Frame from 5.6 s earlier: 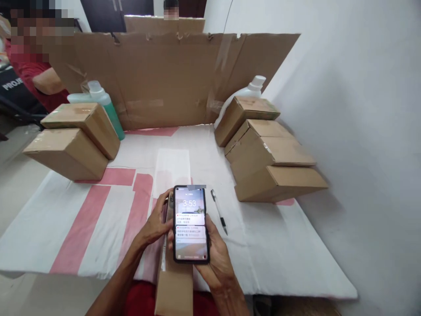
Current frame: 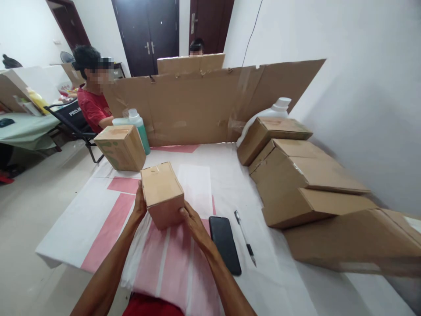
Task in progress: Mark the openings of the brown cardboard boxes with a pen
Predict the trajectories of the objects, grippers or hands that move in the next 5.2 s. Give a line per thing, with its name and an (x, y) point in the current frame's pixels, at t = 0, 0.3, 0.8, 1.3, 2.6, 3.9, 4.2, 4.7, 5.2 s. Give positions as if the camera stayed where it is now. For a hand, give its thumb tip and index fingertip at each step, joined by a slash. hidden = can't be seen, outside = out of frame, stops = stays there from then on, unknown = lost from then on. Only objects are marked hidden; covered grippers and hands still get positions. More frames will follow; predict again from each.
black smartphone: (225, 244) (225, 244) (225, 244) (225, 244) (225, 244) (225, 244) (222, 238) (234, 240) (222, 245)
black and clear pen: (245, 238) (245, 238) (245, 238) (245, 238) (238, 239) (238, 223) stops
plain cardboard box with corner hole: (162, 195) (177, 219) (181, 258) (184, 269) (186, 276) (185, 276) (185, 276) (184, 277) (184, 284)
left hand: (139, 177)/(158, 178) (160, 196)/(162, 195) (164, 229)/(160, 218) (196, 221)/(188, 223) (209, 234)/(209, 229) (210, 250)/(196, 220) (211, 251)/(195, 222) (209, 250)/(196, 222) (189, 236)/(194, 228)
right hand: (181, 207)/(176, 199) (205, 207)/(190, 215) (210, 225)/(206, 225) (207, 221)/(201, 224) (239, 227)/(243, 236) (237, 235)/(239, 237) (217, 251)/(230, 247) (230, 240)/(226, 231) (230, 233)/(198, 239)

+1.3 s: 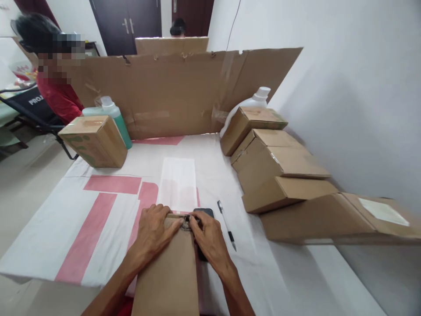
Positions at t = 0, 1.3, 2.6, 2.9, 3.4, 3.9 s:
black smartphone: (205, 221) (205, 221) (205, 221) (205, 231) (216, 236) (202, 249)
black and clear pen: (227, 226) (220, 230) (221, 213) stops
plain cardboard box with corner hole: (168, 268) (169, 275) (169, 276) (169, 275) (168, 276) (168, 283)
left hand: (180, 217)/(172, 220) (193, 230)/(193, 225) (194, 245)/(180, 216) (194, 246)/(179, 218) (193, 245)/(180, 218) (173, 233)/(179, 224)
right hand: (190, 216)/(185, 220) (221, 219)/(225, 226) (220, 225)/(222, 227) (201, 242)/(213, 236) (212, 234)/(209, 224) (212, 229)/(180, 239)

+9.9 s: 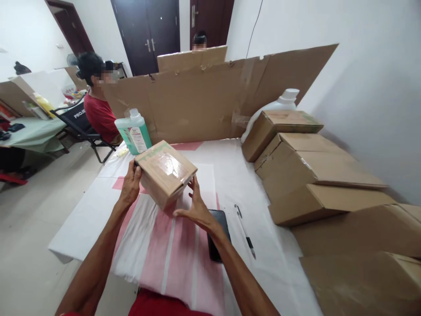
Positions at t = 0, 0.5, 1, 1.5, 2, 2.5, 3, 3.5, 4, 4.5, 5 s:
black and clear pen: (245, 231) (245, 231) (245, 231) (245, 231) (245, 231) (245, 231) (245, 231) (249, 230) (253, 205) (224, 203) (256, 224)
cardboard box with green coconut print: (165, 174) (155, 177) (163, 213) (157, 226) (192, 252) (211, 277) (203, 274) (203, 272) stops
left hand: (139, 167)/(142, 159) (132, 176)/(140, 174) (149, 218)/(144, 200) (145, 193)/(143, 184) (177, 205)/(177, 198) (187, 209)/(189, 206) (188, 208)/(191, 208) (195, 223)/(190, 206) (196, 229)/(190, 204) (196, 229)/(190, 204) (194, 226)/(189, 203)
right hand: (172, 213)/(194, 172) (158, 207)/(184, 175) unknown

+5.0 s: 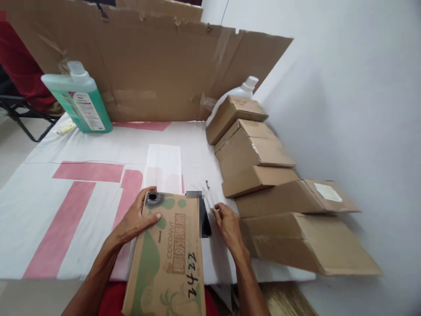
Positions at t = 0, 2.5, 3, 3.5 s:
black smartphone: (203, 216) (155, 228) (171, 220) (198, 207)
cardboard box with green coconut print: (166, 255) hidden (163, 274) (170, 256)
right hand: (213, 207)/(213, 211) (168, 212)/(144, 215) (190, 206)/(162, 212) (204, 200)/(201, 209)

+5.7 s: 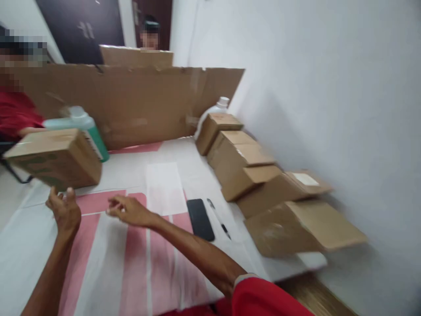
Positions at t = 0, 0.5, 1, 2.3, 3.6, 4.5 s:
plain cardboard box with corner hole: (299, 229) (299, 229) (262, 243) (161, 216) (163, 275) (164, 283)
left hand: (80, 183)/(61, 179) (289, 278)/(267, 228) outside/(232, 263) (120, 210)/(136, 197) (142, 231)/(140, 223) (173, 222)/(168, 223)
right hand: (106, 210)/(106, 201) outside/(414, 256) (297, 251)/(270, 240) (193, 236)/(181, 214) (175, 208)/(176, 224) (216, 223)/(220, 225)

